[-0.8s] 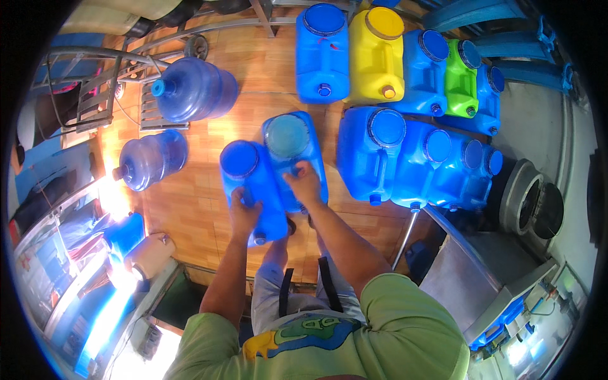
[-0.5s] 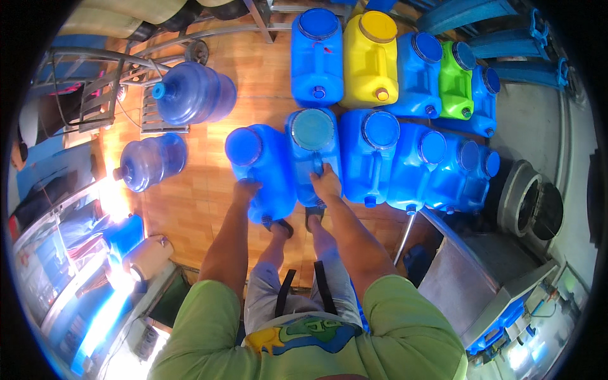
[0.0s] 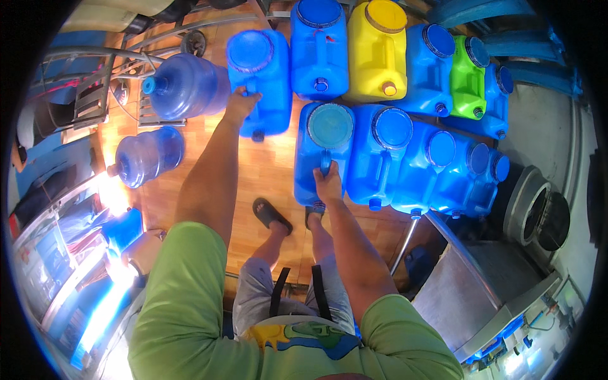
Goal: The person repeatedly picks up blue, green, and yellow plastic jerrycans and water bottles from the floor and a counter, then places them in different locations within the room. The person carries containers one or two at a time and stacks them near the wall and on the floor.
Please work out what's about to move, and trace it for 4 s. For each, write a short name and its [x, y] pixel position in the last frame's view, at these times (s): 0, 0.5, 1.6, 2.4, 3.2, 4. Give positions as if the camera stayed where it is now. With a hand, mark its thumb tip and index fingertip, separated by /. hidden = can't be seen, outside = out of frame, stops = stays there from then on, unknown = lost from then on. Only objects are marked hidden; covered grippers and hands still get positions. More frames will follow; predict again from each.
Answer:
blue jerrycan with blue cap: [258, 84] [260, 51] [261, 41] stops
left hand: [259, 98]/[244, 91] [263, 69]/[241, 54] [198, 268]/[193, 264] [253, 346]/[243, 343] [273, 346]/[261, 343] [277, 332]/[272, 328]
right hand: [316, 169]/[327, 162] [320, 155]/[335, 149] [389, 266]/[396, 259] [475, 109]/[476, 92] [471, 122]/[470, 107] [395, 218]/[392, 203]

